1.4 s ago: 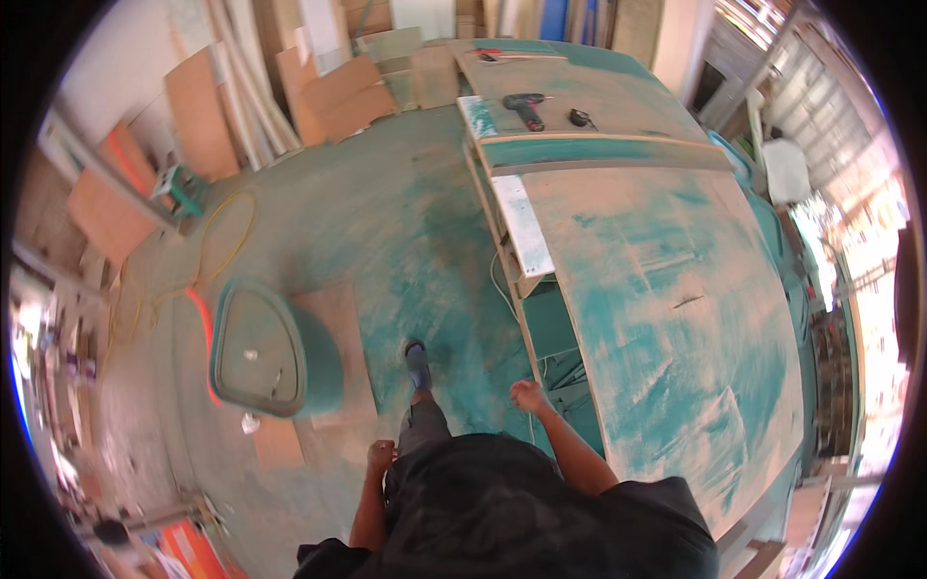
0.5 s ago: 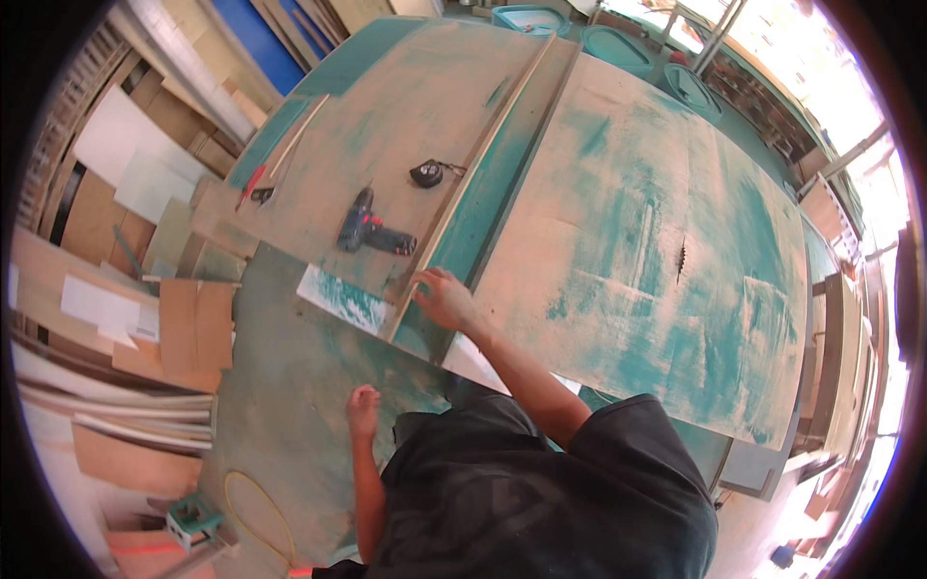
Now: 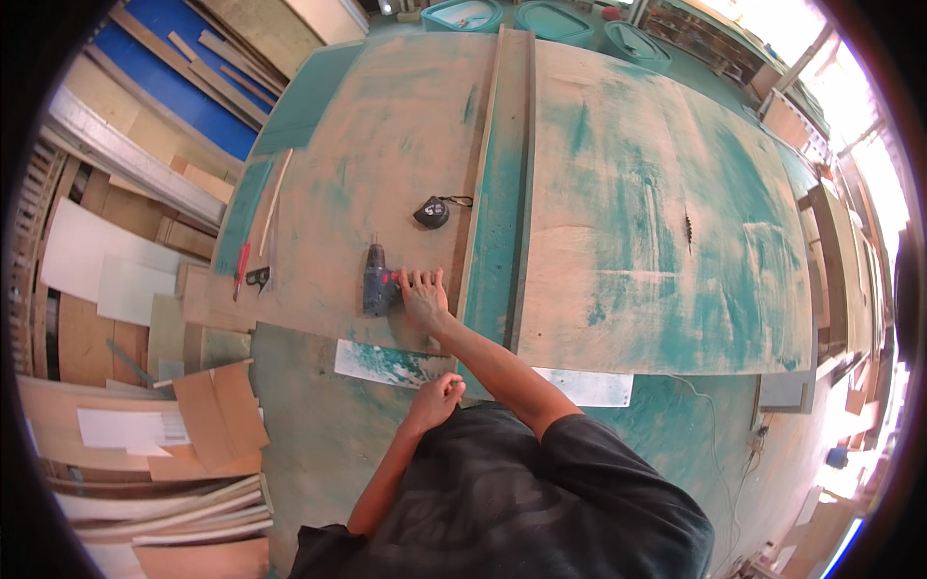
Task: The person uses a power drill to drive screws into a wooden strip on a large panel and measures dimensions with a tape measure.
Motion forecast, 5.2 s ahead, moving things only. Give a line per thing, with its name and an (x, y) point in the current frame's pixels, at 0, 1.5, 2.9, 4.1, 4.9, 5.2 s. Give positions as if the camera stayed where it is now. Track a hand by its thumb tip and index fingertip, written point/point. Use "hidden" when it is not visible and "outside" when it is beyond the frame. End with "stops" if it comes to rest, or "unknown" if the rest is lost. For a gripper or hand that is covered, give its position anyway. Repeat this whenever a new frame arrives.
cordless power drill: (381, 285) (532, 251) (519, 241) (546, 129) (526, 84) (521, 82)
left hand: (462, 385)/(458, 381) (484, 276)/(501, 265) (490, 273)/(497, 268) (482, 279)/(490, 251) unknown
right hand: (412, 303)/(404, 265) (523, 272)/(529, 266) (525, 269)/(527, 264) (534, 143)/(545, 149) (515, 95)/(529, 103) (512, 94)/(525, 102)

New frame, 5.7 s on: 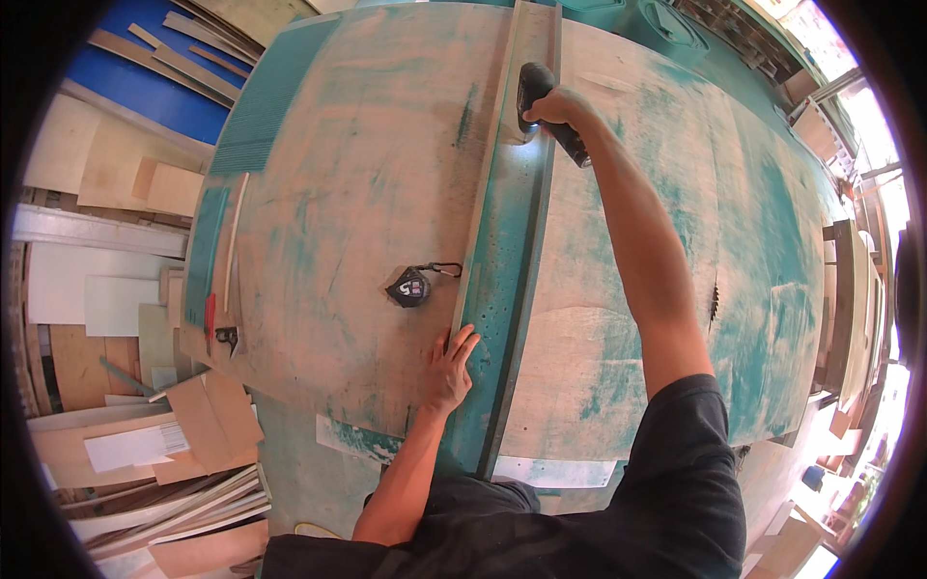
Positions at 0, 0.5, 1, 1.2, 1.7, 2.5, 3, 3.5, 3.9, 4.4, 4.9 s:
cordless power drill: (539, 96) (539, 94) (613, 348) (621, 409) (615, 427) stops
black tape measure: (408, 287) (408, 287) (408, 287) (408, 287) (421, 279) (258, 338) (273, 333) (269, 340) (272, 331) (370, 433) (457, 461)
long wooden guide fence: (508, 217) (508, 217) (508, 217) (508, 217) (508, 217) (396, 227) (352, 220) (366, 232) (354, 194) stops
left hand: (461, 364)/(476, 335) (461, 363)/(475, 335) (463, 363)/(473, 335) (466, 357)/(475, 332) (445, 295)/(439, 268) (270, 339)/(249, 323) (283, 331)/(264, 317) (312, 355)/(300, 347) (291, 332)/(267, 320) (381, 448)/(383, 421) (463, 474)/(455, 430)
right hand: (526, 114)/(540, 118) (524, 114)/(540, 122) (602, 357)/(630, 325) (616, 421)/(646, 395) (554, 432)/(572, 419) (388, 399)/(405, 376) (457, 428)/(462, 409) (545, 465)/(545, 458) (519, 458)/(518, 451) (424, 490)/(452, 458) (475, 462)/(468, 440)

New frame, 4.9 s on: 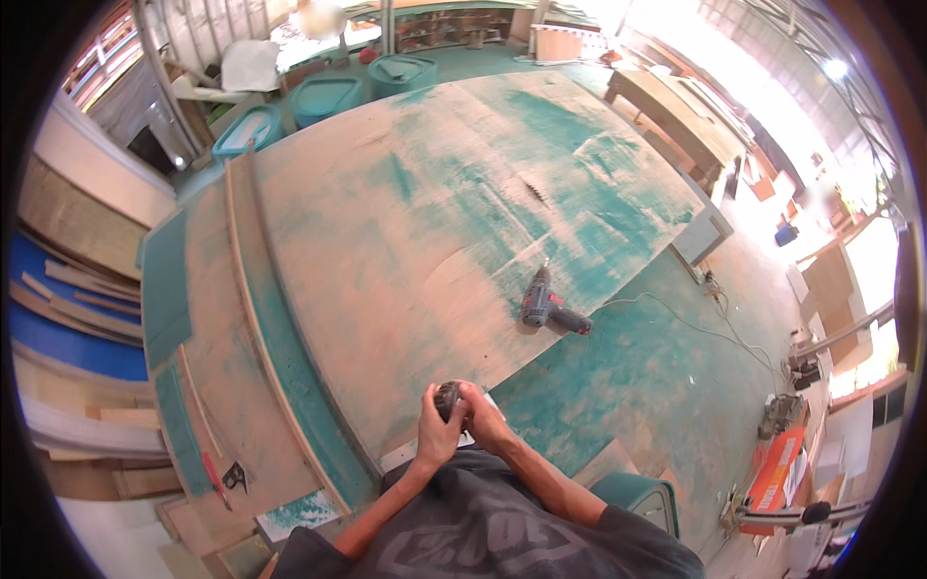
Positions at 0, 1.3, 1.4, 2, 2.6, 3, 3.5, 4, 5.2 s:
black tape measure: (449, 400) (473, 363) (477, 354) (490, 271) (561, 189) (568, 188) (557, 196) stops
left hand: (460, 402)/(431, 385) (462, 364)/(459, 367) (463, 356)/(460, 359) (480, 272)/(471, 268) (334, 291)/(336, 286) (305, 326)/(304, 322) (291, 339)/(290, 336) (294, 344)/(294, 334) (287, 338)/(286, 334)
right hand: (461, 387)/(446, 386) (465, 377)/(472, 365) (468, 368)/(474, 355) (496, 284)/(488, 270) (561, 212)/(554, 209) (562, 202)/(560, 202) (554, 204)/(553, 206) stops

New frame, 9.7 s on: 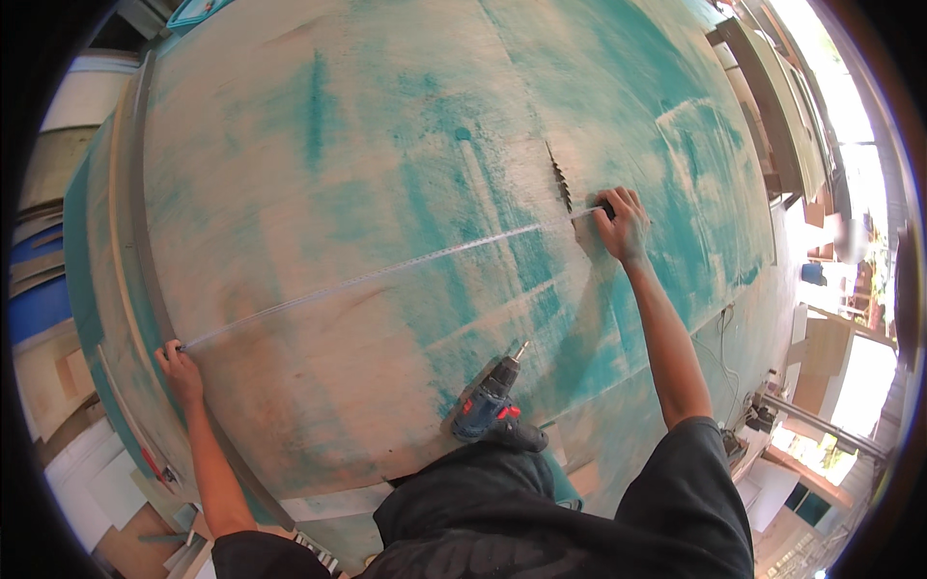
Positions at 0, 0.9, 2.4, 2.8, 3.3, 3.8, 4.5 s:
black tape measure: (607, 210) (609, 197) (607, 197) (604, 192) (600, 184) (609, 192) (602, 195)
long wooden guide fence: (141, 282) (141, 282) (141, 282) (150, 306) (159, 291) (183, 289) (188, 280)
left hand: (176, 352)/(174, 341) (179, 352)/(177, 345) (181, 354)/(179, 346) (215, 419)/(201, 428) (234, 421)/(227, 435) (263, 414)/(256, 430) (275, 415)/(266, 429)
right hand: (600, 209)/(601, 199) (600, 196)/(593, 188) (601, 195)/(596, 189) (597, 195)/(589, 188) (593, 187)/(583, 183) (603, 192)/(595, 189) (597, 194)/(588, 190)

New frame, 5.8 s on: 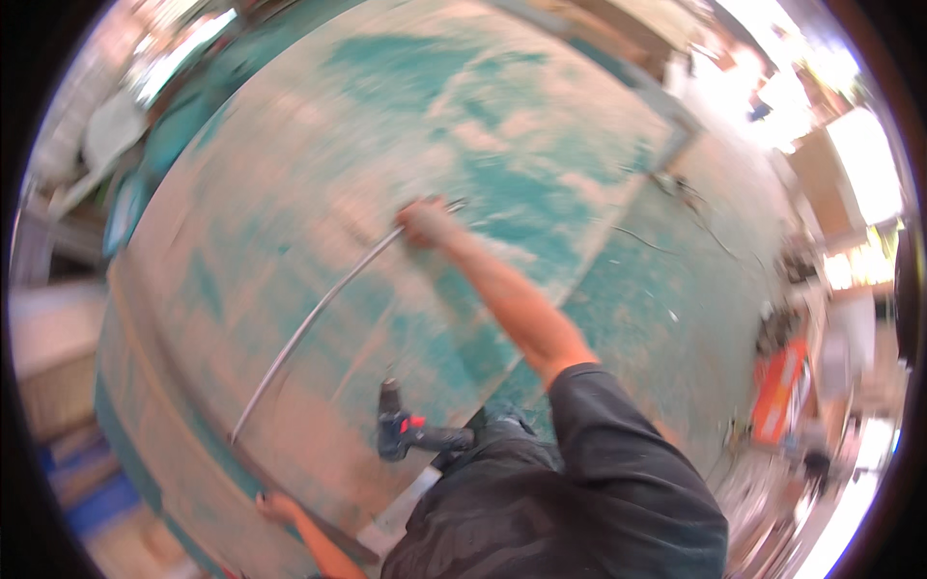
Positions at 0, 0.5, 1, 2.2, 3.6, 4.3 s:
black tape measure: (414, 226) (608, 415) (566, 529) (600, 489) (718, 482) (705, 522)
left hand: (263, 485)/(257, 483) (319, 405)/(311, 402) (489, 372)/(477, 359) (662, 352)/(656, 345) (757, 427)/(754, 423) (749, 497)/(746, 493)
right hand: (422, 229)/(418, 227) (602, 418)/(596, 411) (570, 517)/(568, 510) (611, 479)/(608, 475) (722, 482)/(722, 479) (707, 522)/(705, 519)

